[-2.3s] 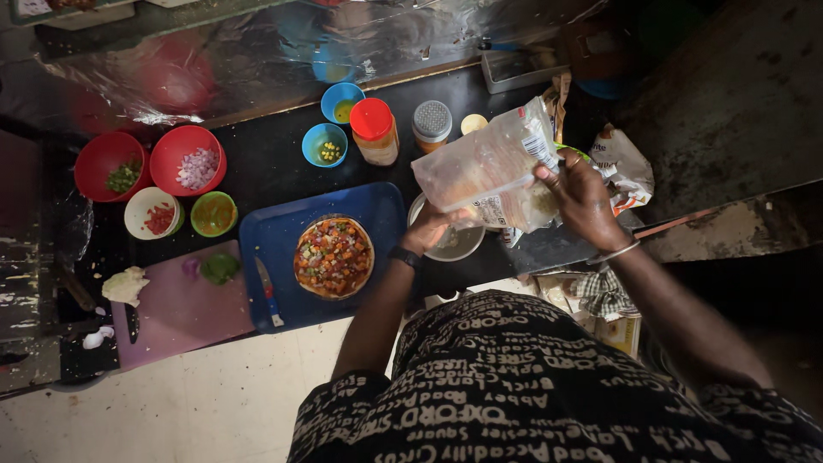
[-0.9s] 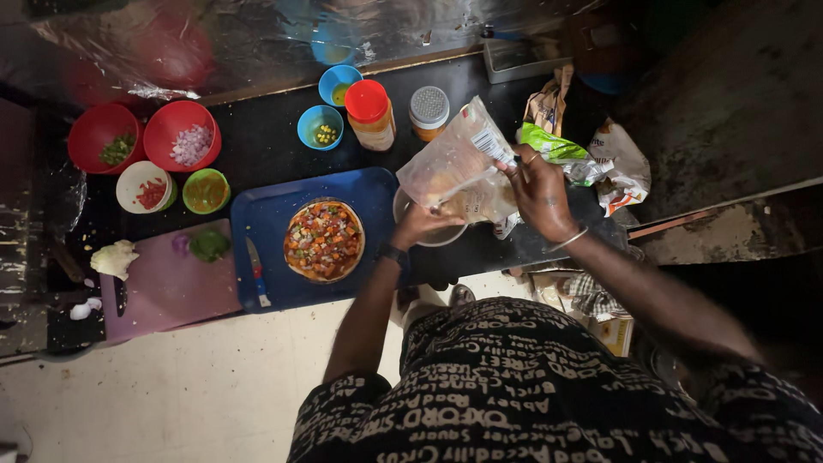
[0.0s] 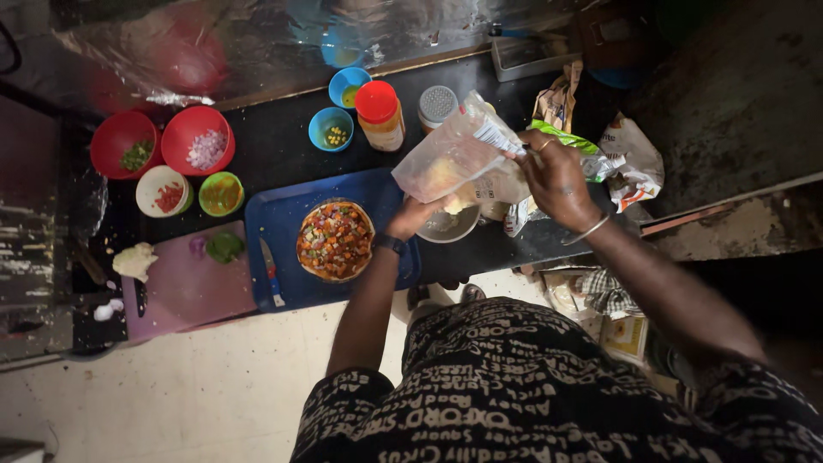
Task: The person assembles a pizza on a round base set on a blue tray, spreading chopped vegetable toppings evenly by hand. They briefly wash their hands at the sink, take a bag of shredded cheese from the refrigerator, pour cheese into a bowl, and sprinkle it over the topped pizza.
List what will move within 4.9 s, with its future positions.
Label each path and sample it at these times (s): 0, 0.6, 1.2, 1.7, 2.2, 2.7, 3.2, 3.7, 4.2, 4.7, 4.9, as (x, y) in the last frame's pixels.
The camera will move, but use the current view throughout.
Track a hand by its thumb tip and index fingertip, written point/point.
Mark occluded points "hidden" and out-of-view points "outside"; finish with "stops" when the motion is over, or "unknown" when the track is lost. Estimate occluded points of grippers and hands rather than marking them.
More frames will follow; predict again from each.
clear plastic cheese bag: (465, 157) (467, 151) (467, 148) (479, 153) (488, 139) (490, 132) (491, 127) (490, 121) (456, 150) (457, 155) (462, 157)
left hand: (452, 199)/(452, 178) (430, 198)/(433, 170) (442, 184)/(442, 160) (435, 186)/(441, 153) (443, 160)/(444, 147) (447, 187)/(448, 171) (453, 179)/(455, 164) (449, 186)/(449, 162) (438, 196)/(439, 165) (441, 195)/(444, 165) (441, 194)/(445, 174)
right hand: (519, 152)/(518, 142) (522, 156)/(524, 142) (530, 164)/(548, 129) (495, 182)/(499, 168) (472, 186)/(481, 163) (464, 189)/(492, 154) (464, 188)/(492, 154) (466, 195)/(497, 154) (495, 171)/(510, 157) (498, 166)/(501, 160) (507, 171)/(509, 171)

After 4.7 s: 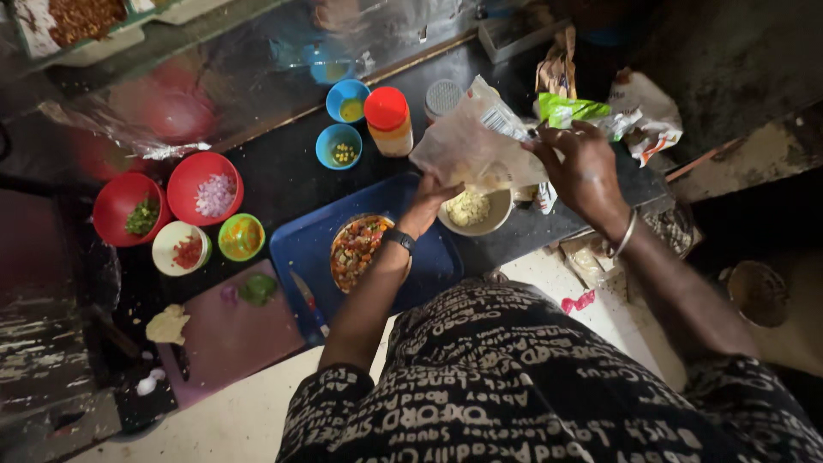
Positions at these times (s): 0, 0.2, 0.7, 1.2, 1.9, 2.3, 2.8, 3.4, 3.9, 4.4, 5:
clear plastic cheese bag: (476, 144) (479, 145) (483, 136) (488, 140) (482, 153) (488, 141) (485, 144) (516, 143) (525, 138) (521, 150) (524, 154)
left hand: (462, 188)/(456, 158) (460, 187)/(457, 167) (478, 191)/(472, 175) (491, 191)/(475, 162) (483, 197)/(473, 166) (462, 190)/(452, 154) (444, 190)/(437, 150) (463, 189)/(466, 179) (449, 168)/(458, 157) (444, 159)/(447, 142) (444, 159)/(447, 155)
right hand: (532, 145)/(534, 139) (539, 148)/(540, 148) (535, 134)/(530, 138) (533, 143)/(534, 143) (522, 161)/(528, 149) (542, 155)/(552, 149) (542, 158)/(549, 153) (574, 112)/(580, 124) (606, 118)/(607, 141) (587, 140)/(591, 158) (591, 145)/(602, 152)

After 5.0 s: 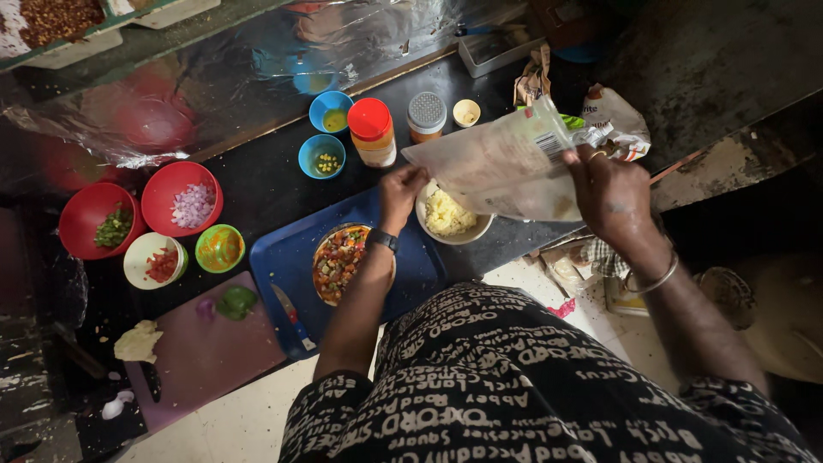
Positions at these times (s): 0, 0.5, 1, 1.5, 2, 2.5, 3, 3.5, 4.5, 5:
clear plastic cheese bag: (504, 165) (510, 160) (503, 143) (500, 152) (501, 129) (506, 115) (520, 173) (679, 297) outside outside
left hand: (427, 170)/(430, 166) (428, 171)/(431, 168) (425, 173)/(426, 170) (425, 170)/(422, 159) (432, 174)/(414, 156) (427, 173)/(410, 158) (441, 210)/(429, 184) (551, 282)/(565, 255) outside outside
right hand: (568, 155)/(578, 162) (610, 155)/(575, 136) (660, 165)/(581, 144) (504, 195)/(510, 172) (510, 183)/(512, 164) (516, 168)/(526, 153) (527, 202)/(522, 185) (661, 325)/(675, 314) outside outside

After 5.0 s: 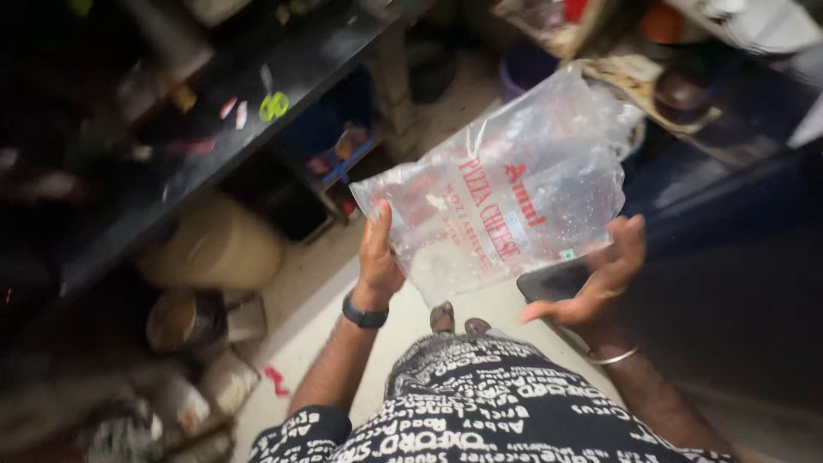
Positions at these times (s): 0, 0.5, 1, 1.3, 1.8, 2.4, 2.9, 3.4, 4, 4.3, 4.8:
clear plastic cheese bag: (502, 193) (456, 198) (619, 114) (604, 117) hidden hidden hidden hidden hidden hidden hidden
left hand: (384, 205)/(409, 180) (342, 315)/(330, 294) (377, 398)/(369, 398) (384, 423)/(375, 421) outside outside outside outside outside stops
right hand: (526, 294)/(572, 244) (508, 206)/(505, 195) (618, 116)/(625, 138) (525, 176)/(528, 181) (367, 440)/(354, 437) outside outside outside outside outside outside

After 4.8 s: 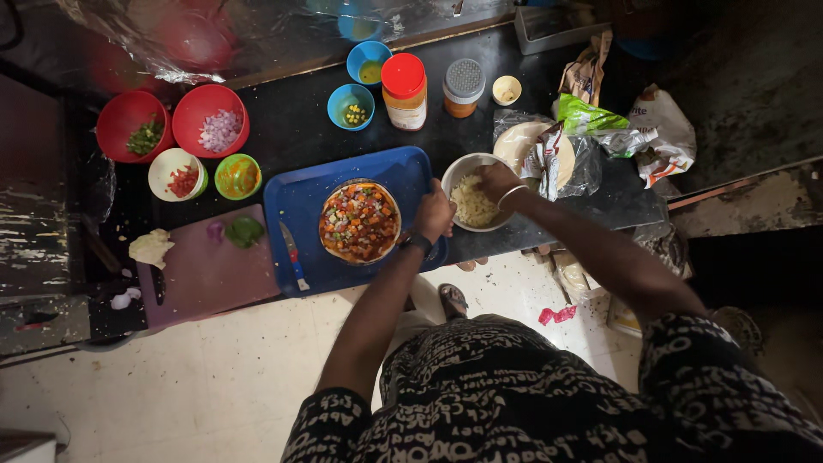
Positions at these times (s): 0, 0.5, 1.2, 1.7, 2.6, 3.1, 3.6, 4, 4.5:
off-white mixing bowl: (480, 193) (480, 193) (480, 195) (485, 199) (485, 199) (484, 200) (485, 204) (494, 208) (495, 211)
left hand: (453, 202)/(442, 192) (453, 202)/(442, 192) (460, 215)/(441, 194) stops
right hand: (467, 185)/(470, 172) (472, 184)/(465, 170) (479, 198)/(473, 189) (486, 213)/(472, 192) (469, 226)/(447, 203) (470, 190)/(462, 176) (471, 192)/(471, 181) (474, 219)/(461, 209) (474, 214)/(466, 206)

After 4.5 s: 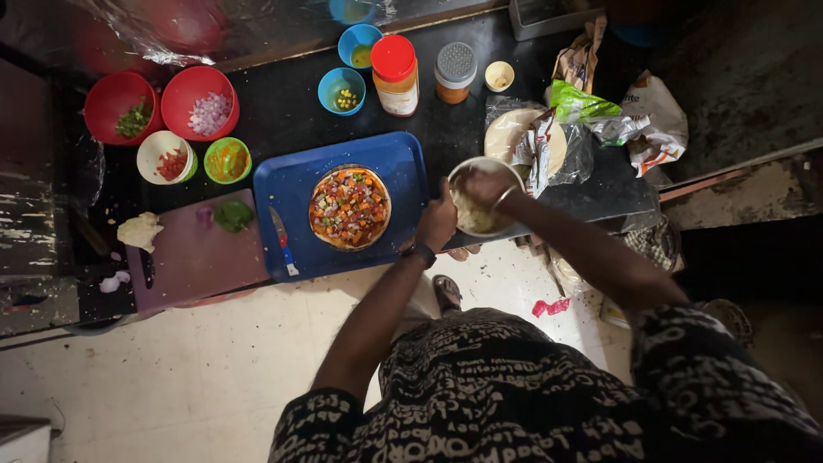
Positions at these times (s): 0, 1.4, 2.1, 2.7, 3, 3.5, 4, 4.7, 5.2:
left hand: (452, 204)/(443, 173) (443, 195)/(441, 168) (444, 191)/(440, 166) (443, 192)/(441, 165) (443, 195)/(433, 182) (452, 207)/(443, 189) (448, 204)/(441, 188) (454, 213)/(442, 202) (454, 210)/(446, 204)
right hand: (466, 203)/(458, 194) (477, 208)/(469, 187) (466, 204)/(463, 193) (473, 187)/(473, 179) (481, 190)/(471, 172) (475, 195)/(476, 182) (466, 184)/(475, 173) (461, 215)/(453, 182) (471, 181)/(465, 167)

